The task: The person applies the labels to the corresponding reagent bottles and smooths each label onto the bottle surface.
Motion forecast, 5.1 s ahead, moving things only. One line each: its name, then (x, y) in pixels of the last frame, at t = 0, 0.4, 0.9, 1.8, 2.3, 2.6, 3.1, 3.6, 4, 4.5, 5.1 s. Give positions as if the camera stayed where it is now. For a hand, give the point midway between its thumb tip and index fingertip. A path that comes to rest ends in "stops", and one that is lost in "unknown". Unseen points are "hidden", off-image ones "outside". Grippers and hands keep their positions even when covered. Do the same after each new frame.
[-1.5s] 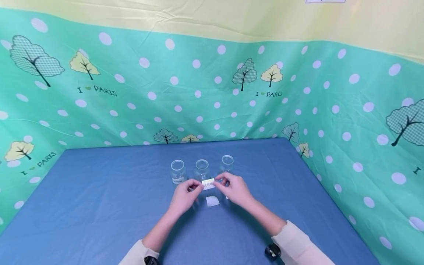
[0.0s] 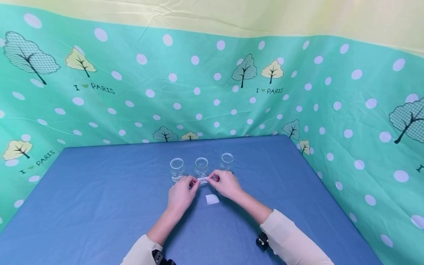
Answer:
left hand: (195, 184) (195, 183) (194, 180) (194, 178) (193, 177) (194, 179) (192, 178) (201, 187) (220, 194) stops
right hand: (205, 181) (205, 179) (205, 174) (205, 174) (205, 175) (204, 177) (206, 176) (220, 182) (230, 187) (232, 192) (232, 193)

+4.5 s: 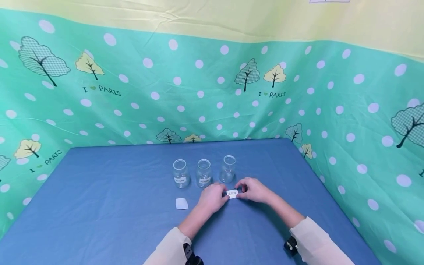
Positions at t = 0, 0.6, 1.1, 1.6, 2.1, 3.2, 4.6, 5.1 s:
white handwritten label: (233, 194) (232, 193) (231, 188) (229, 185) (226, 185) (225, 186) (239, 173) (237, 175)
left hand: (226, 197) (224, 197) (224, 193) (222, 190) (224, 190) (223, 188) (231, 199) (226, 206)
right hand: (234, 194) (234, 195) (233, 190) (231, 189) (226, 189) (223, 187) (243, 173) (240, 174)

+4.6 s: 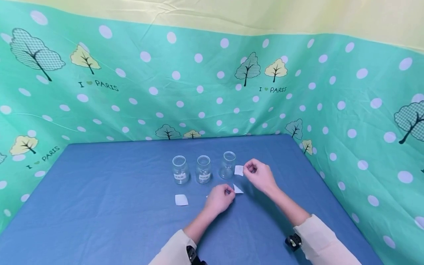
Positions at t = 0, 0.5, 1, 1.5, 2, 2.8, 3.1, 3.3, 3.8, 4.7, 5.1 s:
white handwritten label: (239, 170) (237, 172) (235, 173) (229, 176) (228, 172) (229, 175) (231, 175) (231, 175) stops
left hand: (232, 196) (226, 203) (226, 189) (226, 177) (223, 175) stops
right hand: (243, 169) (240, 171) (238, 172) (232, 176) (227, 181) (232, 176) (235, 177) (235, 176) (234, 175) stops

